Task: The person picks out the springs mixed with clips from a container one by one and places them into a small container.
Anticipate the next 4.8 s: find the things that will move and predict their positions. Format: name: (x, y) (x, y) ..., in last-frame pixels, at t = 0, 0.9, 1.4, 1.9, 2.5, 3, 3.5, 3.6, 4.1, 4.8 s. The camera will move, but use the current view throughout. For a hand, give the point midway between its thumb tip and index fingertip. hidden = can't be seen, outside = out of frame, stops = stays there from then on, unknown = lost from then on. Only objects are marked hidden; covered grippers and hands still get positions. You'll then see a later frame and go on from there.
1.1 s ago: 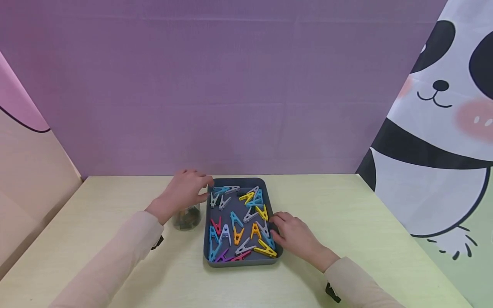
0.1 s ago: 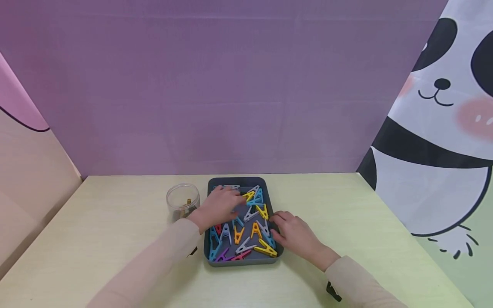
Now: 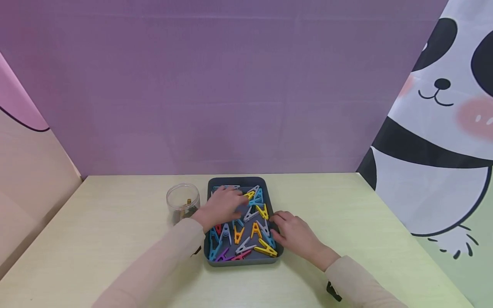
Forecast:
left hand: (254, 208) (261, 203) (263, 205) (264, 207) stops

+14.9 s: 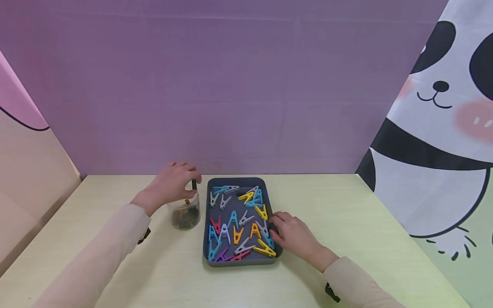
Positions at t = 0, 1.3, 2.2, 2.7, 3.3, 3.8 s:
left hand: (210, 188) (199, 197) (204, 189) (220, 190) (236, 196) (246, 194)

